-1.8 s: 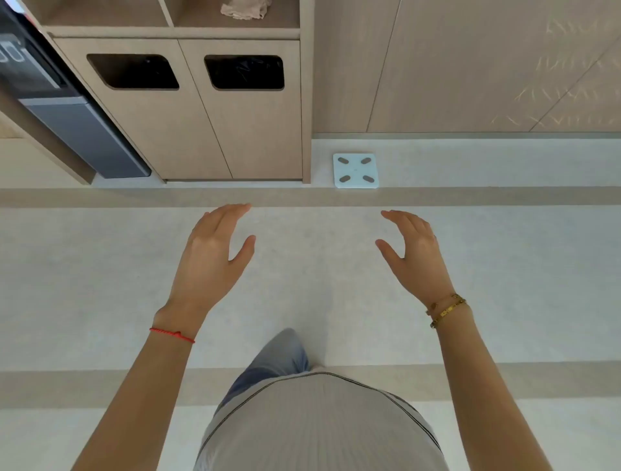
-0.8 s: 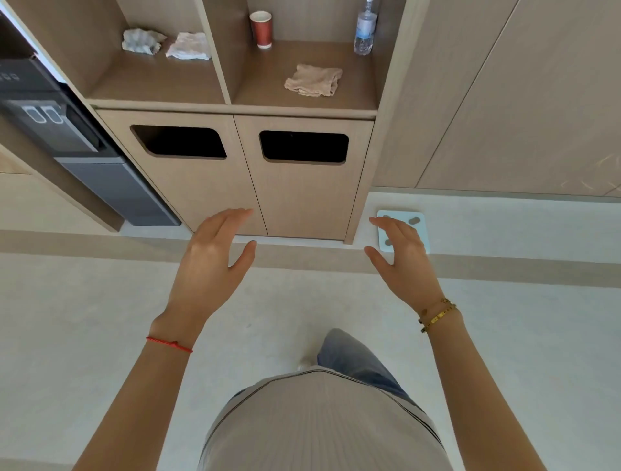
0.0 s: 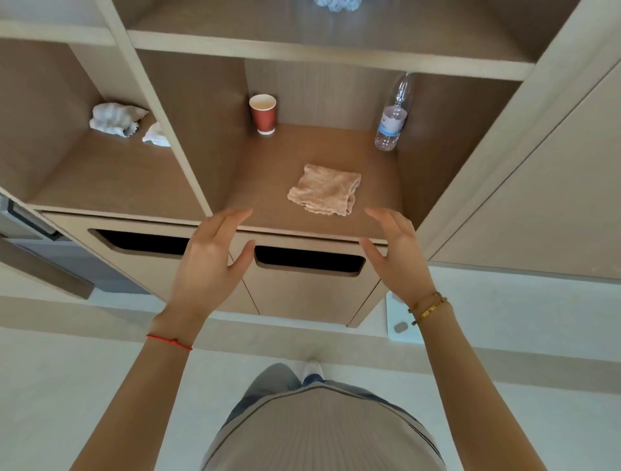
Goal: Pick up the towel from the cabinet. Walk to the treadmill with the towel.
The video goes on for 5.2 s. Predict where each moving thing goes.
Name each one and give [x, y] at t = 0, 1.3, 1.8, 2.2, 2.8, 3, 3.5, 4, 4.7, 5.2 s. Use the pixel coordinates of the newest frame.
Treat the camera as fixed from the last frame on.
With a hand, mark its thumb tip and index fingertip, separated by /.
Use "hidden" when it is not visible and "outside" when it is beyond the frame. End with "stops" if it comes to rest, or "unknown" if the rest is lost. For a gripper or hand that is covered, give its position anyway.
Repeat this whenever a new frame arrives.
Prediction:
beige towel: [326, 189] [315, 190] [336, 200] [369, 241] [397, 463] outside hidden hidden hidden hidden
left hand: [249, 242]/[246, 214] [275, 217]/[273, 208] [283, 213]/[284, 202] [305, 232]/[311, 218] [340, 358]/[361, 343] [372, 453]/[402, 443] outside unknown
right hand: [363, 238]/[367, 211] [328, 196]/[340, 192] [345, 210]/[355, 193] [378, 255]/[391, 238] outside outside unknown

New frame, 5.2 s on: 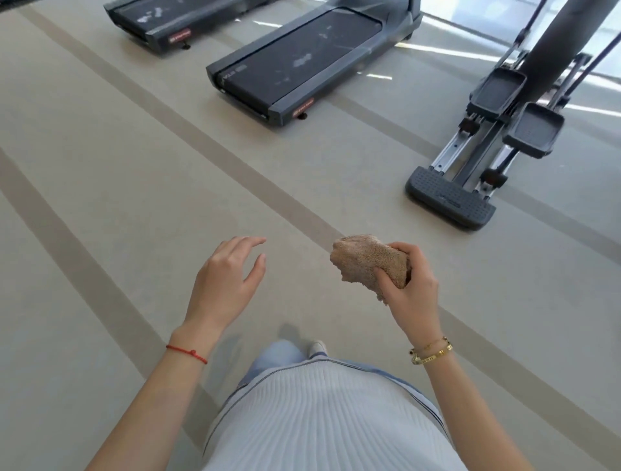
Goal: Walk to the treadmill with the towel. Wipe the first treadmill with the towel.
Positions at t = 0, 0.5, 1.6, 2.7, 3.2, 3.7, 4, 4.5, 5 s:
beige towel: [368, 262] [337, 118] outside outside [275, 13] [271, 66] [272, 69] [267, 69] [264, 69]
left hand: [259, 257]/[261, 244] [270, 111]/[271, 108] outside outside [264, 21]/[261, 20] [262, 78]/[259, 76] [262, 84]/[258, 83] [256, 85]/[250, 83] [257, 85]/[251, 84]
right hand: [379, 271]/[387, 250] [345, 124]/[349, 106] outside outside [280, 14]/[275, 9] [275, 66]/[271, 62] [275, 68]/[270, 63] [266, 74]/[261, 70] [263, 68]/[267, 69]

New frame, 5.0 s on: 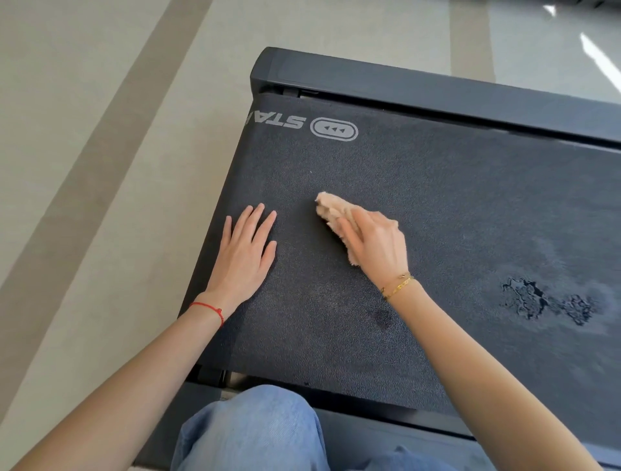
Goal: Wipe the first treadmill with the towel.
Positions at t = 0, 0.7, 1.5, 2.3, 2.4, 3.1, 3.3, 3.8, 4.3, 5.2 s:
beige towel: [343, 221] [333, 239] [360, 182] [319, 170] [333, 145] [328, 131] [327, 141] [338, 165] [333, 256] [318, 315]
left hand: [270, 239]/[269, 213] [266, 240]/[269, 212] [265, 234]/[264, 205] [263, 235]/[259, 203] [264, 234]/[259, 203] [264, 235]/[260, 203] [264, 236]/[260, 204] [263, 235]/[260, 203] [261, 237]/[262, 208] [263, 263]/[267, 231]
right hand: [346, 217]/[358, 232] [351, 216]/[359, 201] [333, 188]/[341, 159] [303, 182]/[298, 156] [313, 149]/[314, 125] [310, 140]/[311, 120] [314, 148]/[314, 126] [327, 176]/[325, 158] [323, 272]/[315, 242] [305, 331]/[296, 304]

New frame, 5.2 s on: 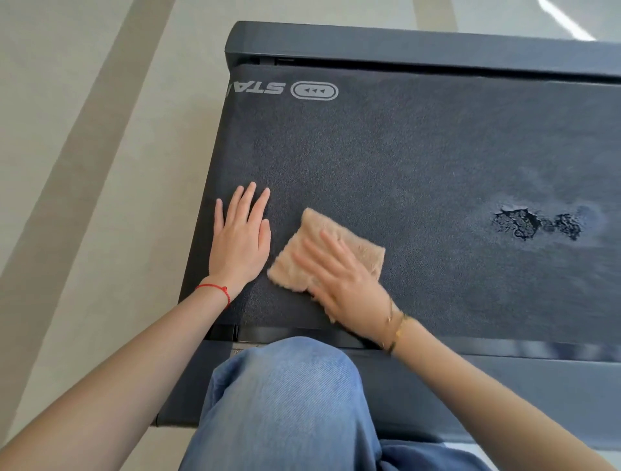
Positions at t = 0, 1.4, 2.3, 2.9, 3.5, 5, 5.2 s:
beige towel: [325, 260] [462, 193] [468, 159] [454, 167] [441, 181] [423, 129] [428, 98]
left hand: [263, 220]/[263, 191] [370, 197]/[362, 167] stops
right hand: [314, 277]/[301, 253] [449, 205]/[441, 184] [461, 158]/[442, 144] [471, 137]/[481, 139] [465, 143]/[479, 129] [417, 137]/[408, 120] [418, 96]/[416, 82]

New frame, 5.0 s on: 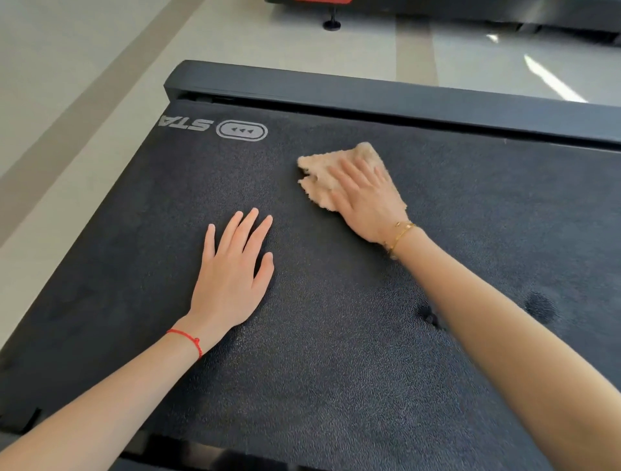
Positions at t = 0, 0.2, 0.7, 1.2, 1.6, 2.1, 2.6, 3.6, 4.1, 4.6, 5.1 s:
beige towel: [347, 179] [368, 145] [347, 136] [379, 229] [323, 362] [345, 335] [356, 309] [451, 304] [471, 317] [448, 272] [441, 202]
left hand: [266, 253]/[265, 218] [267, 252]/[264, 217] [267, 252]/[265, 217] [267, 251]/[266, 217] [264, 256]/[265, 223] [263, 258]/[264, 224] [263, 260]/[264, 225] [305, 266]/[303, 229] [361, 262]/[363, 224] [362, 252]/[358, 215] [366, 252]/[358, 217]
right hand: [336, 186]/[334, 167] [353, 142]/[357, 128] [334, 137]/[338, 127] [377, 250]/[373, 225] [308, 384]/[287, 344] [336, 357]/[329, 316] [342, 333]/[338, 291] [439, 314]/[447, 281] [467, 335]/[466, 300] [455, 289]/[442, 256] [429, 213]/[422, 188]

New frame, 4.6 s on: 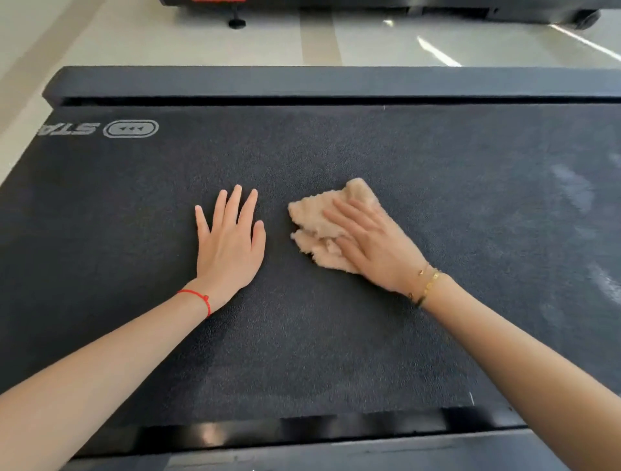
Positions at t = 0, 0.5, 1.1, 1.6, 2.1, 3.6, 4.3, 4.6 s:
beige towel: [335, 224] [327, 165] [343, 209] [349, 152] [299, 124] [367, 249] [381, 243] [348, 348]
left hand: [257, 222]/[250, 189] [257, 220]/[250, 190] [258, 222]/[251, 190] [258, 221]/[250, 191] [258, 221]/[250, 191] [256, 229]/[248, 197] [259, 234]/[248, 203] [258, 234]/[248, 204]
right hand: [339, 238]/[330, 212] [316, 176]/[309, 156] [332, 224]/[324, 198] [338, 155]/[338, 138] [298, 129]/[293, 119] [369, 268]/[366, 241] [379, 262]/[379, 235] [347, 378]/[331, 336]

